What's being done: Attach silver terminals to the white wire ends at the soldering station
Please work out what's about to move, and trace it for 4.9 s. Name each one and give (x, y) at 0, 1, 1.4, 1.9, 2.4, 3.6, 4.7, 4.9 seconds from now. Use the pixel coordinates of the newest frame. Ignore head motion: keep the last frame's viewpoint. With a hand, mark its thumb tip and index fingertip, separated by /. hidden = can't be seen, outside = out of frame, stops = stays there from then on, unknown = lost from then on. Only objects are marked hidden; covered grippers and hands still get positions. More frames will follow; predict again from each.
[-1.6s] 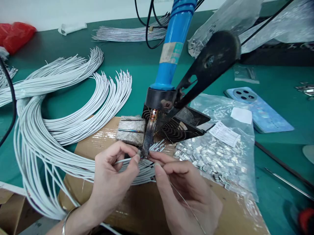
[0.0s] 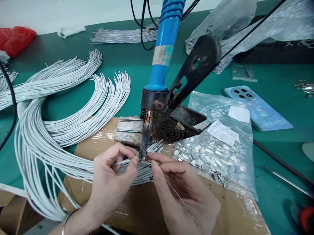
thin solder wire: (184, 202) (183, 203) (183, 204) (182, 205) (182, 205) (179, 203) (180, 207) (180, 210)
left hand: (136, 158)/(135, 162) (137, 159)/(136, 163) (136, 159)/(135, 162) (136, 158)/(135, 163) (136, 158)/(136, 165) (140, 157)/(138, 166) stops

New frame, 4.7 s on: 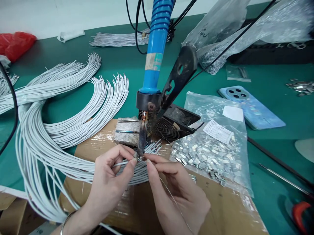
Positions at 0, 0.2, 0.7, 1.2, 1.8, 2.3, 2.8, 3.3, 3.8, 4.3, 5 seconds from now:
white wire: (121, 164) (121, 166) (111, 196) (117, 221) outside hidden hidden hidden hidden hidden hidden
white wire: (108, 228) (108, 228) (108, 228) (108, 228) outside (108, 215) (104, 219) (106, 226) (111, 228) (114, 226) (108, 231)
thin solder wire: (176, 203) (176, 206) (220, 206) (239, 229) outside outside outside outside outside outside outside
small silver terminal: (141, 159) (140, 160) (139, 186) (140, 217) outside hidden hidden hidden hidden hidden hidden
small silver terminal: hidden hidden hidden (194, 188) (193, 183) (167, 199) (132, 202) (134, 208) (136, 213) (137, 214) (134, 203)
left hand: (137, 158)/(135, 166) (137, 159)/(135, 167) (132, 185)/(129, 198) (113, 203)/(122, 190) outside (136, 197)/(131, 200) (133, 201)/(125, 206) (136, 206)/(123, 212) (135, 206)/(126, 223) (136, 208)/(127, 227) (131, 200)/(129, 211)
right hand: (148, 163)/(149, 172) (148, 164)/(149, 174) (249, 197)/(195, 189) (273, 222)/(206, 205) (196, 182)/(195, 180) (168, 195)/(167, 193) (135, 201)/(127, 201) (136, 207)/(129, 207) (137, 214)/(128, 216) (138, 215)/(128, 224) (137, 206)/(129, 207)

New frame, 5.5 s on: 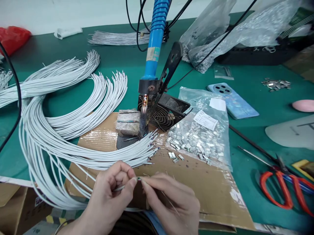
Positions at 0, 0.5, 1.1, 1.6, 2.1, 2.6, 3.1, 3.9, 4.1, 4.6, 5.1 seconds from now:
white wire: (120, 189) (118, 184) (121, 182) (120, 185) (117, 183) (122, 180) (123, 177) (125, 173) (124, 168) (124, 158) (125, 152)
thin solder wire: (172, 205) (182, 194) (177, 195) (181, 192) (184, 189) (181, 196) (181, 196) (182, 203) (175, 198) (161, 188) (167, 178)
small silver terminal: (139, 178) (150, 172) (140, 172) (140, 174) (156, 172) (142, 167) (143, 168) (147, 169) (142, 164) (141, 158) (142, 144)
left hand: (138, 171)/(132, 184) (138, 169)/(133, 180) (139, 171)/(132, 182) (142, 170)/(134, 179) (144, 172)/(134, 177) (143, 174)/(135, 179) (144, 174)/(137, 180) (142, 168)/(139, 175) (138, 162)/(136, 168) (135, 152)/(135, 157) (135, 146)/(135, 151)
right hand: (143, 180)/(136, 181) (150, 166)/(147, 171) (141, 172)/(139, 174) (148, 181)/(140, 180) (157, 168)/(156, 172) (146, 167)/(143, 174) (145, 169)/(142, 168) (159, 163)/(145, 162) (167, 162)/(159, 153) (148, 162)/(146, 171) (150, 155)/(149, 165)

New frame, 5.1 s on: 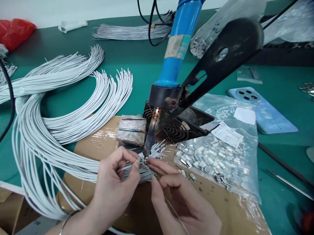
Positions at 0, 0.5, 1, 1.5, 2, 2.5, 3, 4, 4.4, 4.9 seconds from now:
thin solder wire: (177, 215) (181, 209) (181, 210) (182, 211) (183, 213) (183, 214) (183, 215) (181, 214) stops
right hand: (155, 177)/(154, 191) (156, 171)/(155, 186) (157, 171)/(156, 188) (157, 172)/(156, 187) (156, 171)/(155, 186) (155, 172)/(155, 188) (155, 171)/(155, 186) (154, 171)/(154, 185) stops

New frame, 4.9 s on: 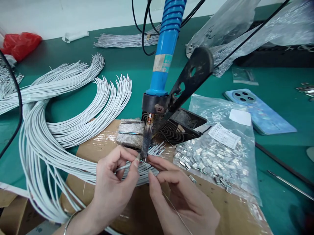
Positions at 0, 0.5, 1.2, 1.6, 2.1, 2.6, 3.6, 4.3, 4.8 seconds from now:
white wire: (122, 168) (122, 168) (123, 169) (122, 169) (122, 169) (123, 169) (123, 167) (124, 168) (125, 197)
thin solder wire: (177, 213) (176, 211) (176, 210) (176, 210) (174, 210) (175, 208) (174, 207) (175, 209) (196, 228)
small silver terminal: (144, 160) (144, 160) (144, 162) (144, 162) (144, 162) (145, 162) (145, 160) (146, 162) (152, 197)
left hand: (139, 161)/(136, 167) (139, 161)/(136, 168) (140, 162)/(137, 169) (140, 162)/(137, 169) (139, 162)/(136, 169) (139, 160)/(137, 168) (140, 157)/(136, 164) (141, 160)/(137, 165) (140, 187)/(138, 201)
right hand: (151, 172)/(151, 184) (150, 173)/(149, 183) (150, 172)/(148, 180) (149, 171)/(147, 180) (149, 173)/(147, 182) (149, 170)/(148, 181) (149, 171)/(147, 178) (149, 170)/(148, 180) (231, 188)/(206, 190)

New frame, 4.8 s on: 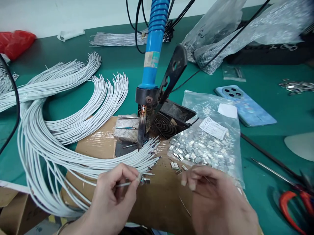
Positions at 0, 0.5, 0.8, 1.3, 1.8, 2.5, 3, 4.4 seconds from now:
white wire: (123, 185) (120, 227) (120, 227) hidden hidden hidden hidden hidden
white wire: hidden (114, 196) (127, 195) (120, 211) (116, 206) (119, 208) (118, 209) (134, 203)
thin solder wire: (185, 207) (218, 225) (237, 234) (207, 228) outside outside outside hidden
small silver terminal: (146, 181) outside outside outside outside outside outside hidden
small silver terminal: hidden (184, 169) (184, 170) (170, 177) (141, 201) (144, 206) (143, 203) (145, 203)
left hand: (136, 176)/(135, 188) (113, 194)/(121, 179) (111, 193)/(116, 200) (142, 203)/(141, 213) (146, 199)/(134, 205) (145, 202)/(134, 212) (142, 200)/(136, 217) (129, 199)/(143, 214)
right hand: (215, 170)/(195, 175) (215, 180)/(190, 173) (189, 175)/(187, 175) (172, 177)/(173, 176) (144, 201)/(137, 201) (146, 204)/(140, 207) (144, 204)/(141, 208) (148, 199)/(139, 204)

